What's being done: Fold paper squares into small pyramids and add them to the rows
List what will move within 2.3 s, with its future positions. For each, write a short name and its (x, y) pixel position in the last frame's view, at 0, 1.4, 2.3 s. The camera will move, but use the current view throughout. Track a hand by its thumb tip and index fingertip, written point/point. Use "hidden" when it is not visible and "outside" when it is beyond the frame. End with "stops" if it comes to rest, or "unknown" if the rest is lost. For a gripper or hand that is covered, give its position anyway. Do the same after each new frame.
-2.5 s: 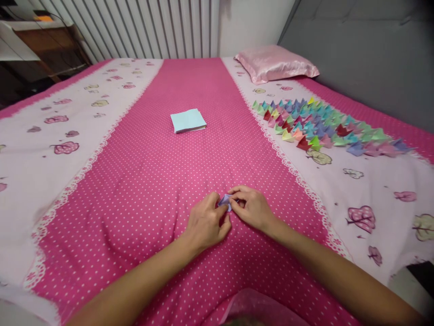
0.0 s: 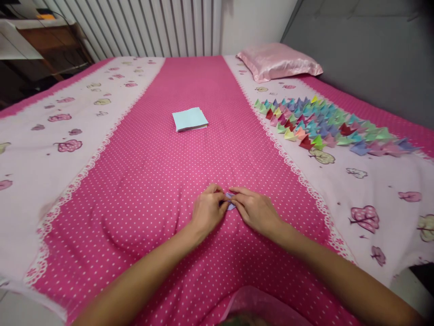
left hand: (228, 201)/(230, 202) (224, 199)/(226, 203) (195, 184)/(190, 175)
right hand: (236, 201)/(228, 199) (232, 198)/(226, 198) (236, 209)/(230, 186)

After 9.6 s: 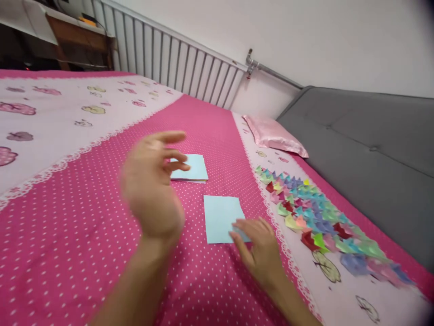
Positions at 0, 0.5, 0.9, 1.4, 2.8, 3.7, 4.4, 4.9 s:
light blue paper square: (224, 219) (223, 216) (224, 220) (233, 218) (225, 225) (220, 225) (222, 226) (227, 222)
left hand: (188, 156)/(201, 146) (222, 218)/(221, 201) (212, 209)/(199, 196) (221, 212)/(217, 217) (229, 222)/(224, 205) (225, 226)/(218, 206) (211, 208)/(200, 214) (225, 220)/(226, 216)
right hand: (232, 230)/(231, 222) (222, 215)/(222, 200) (234, 208)/(240, 197) (251, 199)/(254, 191) (241, 209)/(245, 202) (220, 222)/(220, 204) (240, 209)/(242, 197) (254, 199)/(249, 193)

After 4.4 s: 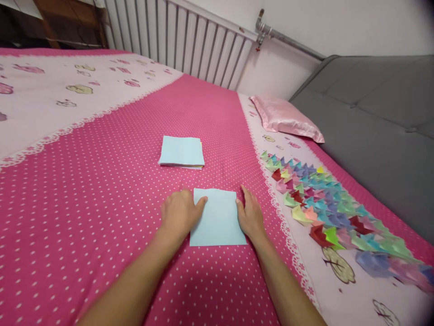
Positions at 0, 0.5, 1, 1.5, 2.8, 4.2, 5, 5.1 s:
light blue paper square: (217, 217) (219, 215) (221, 217) (222, 213) (222, 212) (222, 198) stops
left hand: (203, 197)/(191, 204) (216, 212)/(219, 208) (207, 191)/(204, 182) (222, 217)/(220, 198) (189, 202)/(204, 202) (206, 207)/(202, 208) (213, 201)/(220, 196) (217, 207)/(225, 199)
right hand: (239, 199)/(242, 186) (255, 189)/(250, 182) (234, 204)/(231, 199) (236, 200)/(244, 185) (246, 209)/(239, 195) (241, 208)/(238, 205) (237, 202)/(237, 186) (233, 204)/(227, 188)

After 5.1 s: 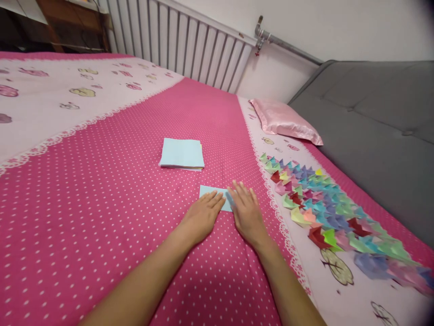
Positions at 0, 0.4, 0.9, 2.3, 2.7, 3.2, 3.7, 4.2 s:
light blue paper square: (222, 198) (221, 197) (218, 199) (217, 198) (220, 207) (222, 207) (228, 196) (228, 202)
left hand: (217, 209)/(225, 200) (212, 218)/(219, 200) (214, 212)/(207, 192) (214, 190)/(222, 190) (217, 197)/(223, 200) (222, 205)/(227, 208) (232, 208)/(238, 201) (232, 207)/(234, 214)
right hand: (233, 205)/(226, 190) (215, 223)/(215, 196) (220, 220)/(226, 194) (233, 215)/(222, 212) (230, 209)/(224, 206) (229, 211)/(224, 207) (229, 205)/(226, 202) (231, 203)/(241, 194)

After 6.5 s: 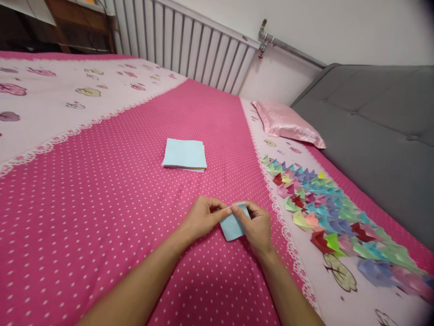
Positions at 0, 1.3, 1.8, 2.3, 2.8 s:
light blue paper square: (234, 224) (238, 220) (233, 199) (233, 198) (229, 199)
left hand: (233, 211)/(230, 220) (241, 230)/(235, 237) (236, 212)/(231, 221) (224, 191)/(233, 207) (222, 202)/(230, 200)
right hand: (233, 206)/(233, 209) (247, 199)/(246, 214) (238, 203)/(239, 199) (243, 198)/(240, 201) (236, 206)/(238, 192)

